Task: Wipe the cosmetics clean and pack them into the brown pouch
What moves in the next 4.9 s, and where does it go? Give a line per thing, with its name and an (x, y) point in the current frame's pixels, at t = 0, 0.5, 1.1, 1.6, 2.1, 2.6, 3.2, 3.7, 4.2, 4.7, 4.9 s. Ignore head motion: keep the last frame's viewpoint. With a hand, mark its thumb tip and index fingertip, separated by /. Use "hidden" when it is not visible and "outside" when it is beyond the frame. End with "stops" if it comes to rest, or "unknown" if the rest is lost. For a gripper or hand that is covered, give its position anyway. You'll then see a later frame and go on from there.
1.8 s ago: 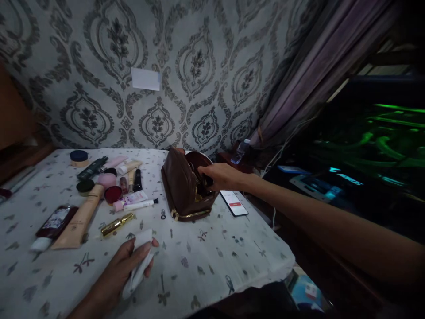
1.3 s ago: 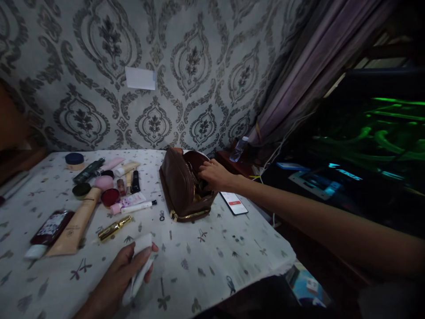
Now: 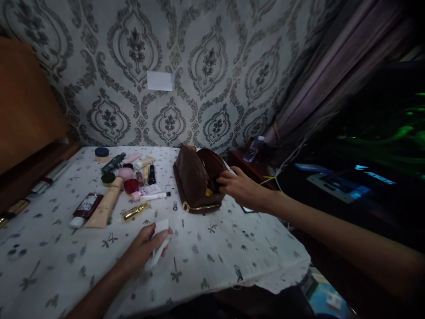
white wipe: (159, 242) (163, 246) (165, 247) (166, 248) (162, 245) (107, 196) (93, 197) (110, 214) (143, 210) (121, 213) (134, 213)
dark red tube with white cap: (86, 208) (86, 208) (86, 208) (86, 208) (86, 208) (86, 208) (82, 218) (120, 222) (145, 224) (142, 220) (146, 229)
left hand: (170, 228)/(170, 232) (175, 234)/(173, 238) (176, 239)/(175, 241) (175, 241)/(175, 241) (173, 237)/(173, 240) (115, 202)/(119, 196) (97, 205)/(95, 195) (117, 200)/(117, 202) (148, 214)/(136, 196) (133, 203)/(135, 204) (149, 214)/(140, 200)
right hand: (229, 192)/(225, 196) (231, 190)/(224, 194) (222, 176)/(213, 176) (221, 176)/(211, 174) unknown

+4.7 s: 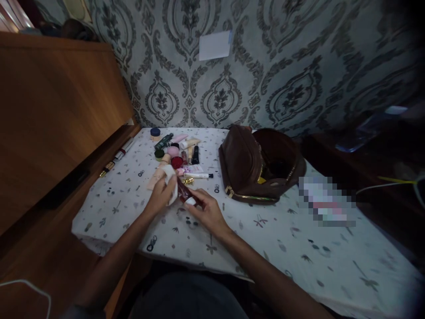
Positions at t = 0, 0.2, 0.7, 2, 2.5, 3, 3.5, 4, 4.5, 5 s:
white wipe: (169, 182) (179, 185) (163, 183) (166, 180) (164, 187) (175, 189) (160, 207) (265, 224) stops
dark red tube with white cap: (185, 192) (188, 201) (181, 192) (180, 201) (182, 195) (189, 192) (185, 190) (204, 187) (293, 138) (282, 165)
left hand: (178, 176)/(180, 178) (191, 189)/(184, 175) (169, 169)/(174, 176) (183, 177)/(179, 191) (174, 170)/(178, 178) (182, 179)/(188, 178) (173, 200)/(178, 201) (185, 185)/(190, 182) (273, 199)/(276, 181) (269, 208)/(273, 189)
right hand: (185, 204)/(182, 188) (187, 207)/(181, 197) (191, 195)/(185, 187) (184, 215)/(177, 205) (189, 202)/(184, 197) (190, 203)/(187, 191) (185, 203)/(182, 190) (211, 195)/(200, 186) (309, 136)/(303, 130) (285, 157)/(277, 163)

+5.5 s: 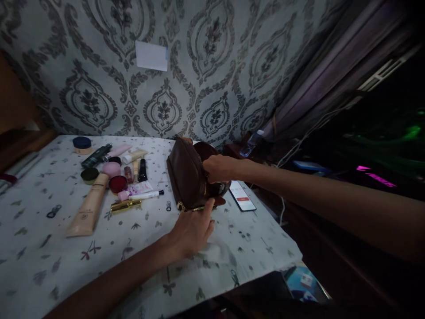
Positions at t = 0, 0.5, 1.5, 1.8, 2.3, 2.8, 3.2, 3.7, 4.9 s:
left hand: (212, 221)/(214, 199) (211, 222)/(213, 200) (211, 223)/(213, 200) (211, 222)/(213, 200) (211, 223)/(212, 199) (211, 223)/(213, 200) (210, 223)/(213, 200) (210, 224)/(213, 200) (202, 212)/(206, 195)
right hand: (212, 181)/(212, 178) (212, 183)/(207, 174) (215, 192)/(212, 181) (222, 180)/(216, 179) (221, 189)/(219, 182) (219, 192)/(215, 179) (218, 191)/(215, 173) (219, 190)/(216, 174) (228, 181)/(223, 182)

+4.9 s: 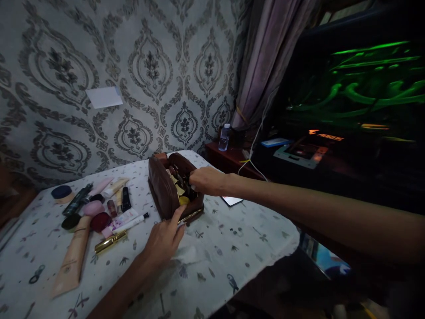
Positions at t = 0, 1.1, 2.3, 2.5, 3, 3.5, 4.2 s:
white wipe: (185, 254) (185, 254) (185, 254) (145, 257) (114, 260) (99, 228) (112, 255)
red and gold jar: (101, 222) (101, 222) (101, 222) (101, 222) (101, 222) (99, 236) (128, 241)
left hand: (182, 224)/(183, 205) (161, 210)/(176, 196) (163, 212)/(174, 193) (146, 235)/(157, 217) (124, 253)/(128, 244) (99, 232)/(114, 211) (128, 245)/(129, 231)
right hand: (197, 185)/(196, 187) (184, 195)/(186, 196) (187, 198)/(186, 201) (190, 196)/(182, 202) outside outside (132, 255)/(126, 242)

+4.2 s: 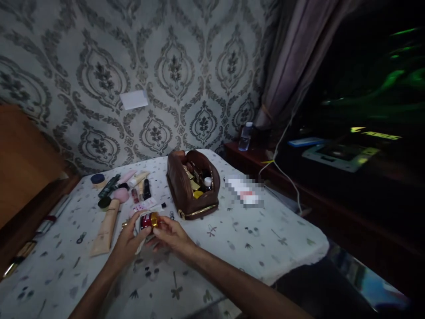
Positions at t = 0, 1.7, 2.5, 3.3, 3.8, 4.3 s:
white wipe: (139, 227) (97, 187) (140, 231) (144, 221) (154, 226) (143, 218)
cream jar with blue lid: (98, 181) (100, 178) (148, 223) (151, 224) (156, 228) (148, 229)
left hand: (150, 223)/(151, 213) (110, 178)/(99, 178) (151, 233)/(151, 208) (152, 225)/(148, 213) (157, 239)/(160, 225) (150, 228)/(146, 208)
right hand: (154, 229)/(149, 221) (153, 221)/(156, 204) (143, 234)/(148, 211) (150, 235)/(150, 216) (156, 230)/(154, 224) (148, 239)/(148, 220)

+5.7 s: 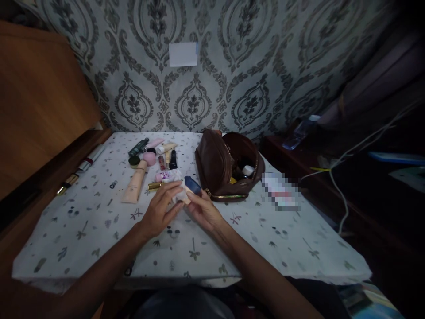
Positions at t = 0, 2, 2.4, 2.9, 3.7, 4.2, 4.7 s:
white wipe: (181, 194) hidden (184, 212) (184, 213) (175, 208) (133, 154) (153, 151)
cream jar with blue lid: (191, 189) (219, 137) (219, 136) (221, 137) (225, 137) stops
right hand: (187, 193)/(187, 185) (217, 140)/(220, 136) (216, 141)/(219, 137) (221, 144)/(223, 140) (194, 202)/(214, 214) (154, 218)/(177, 225) (176, 194)/(184, 211)

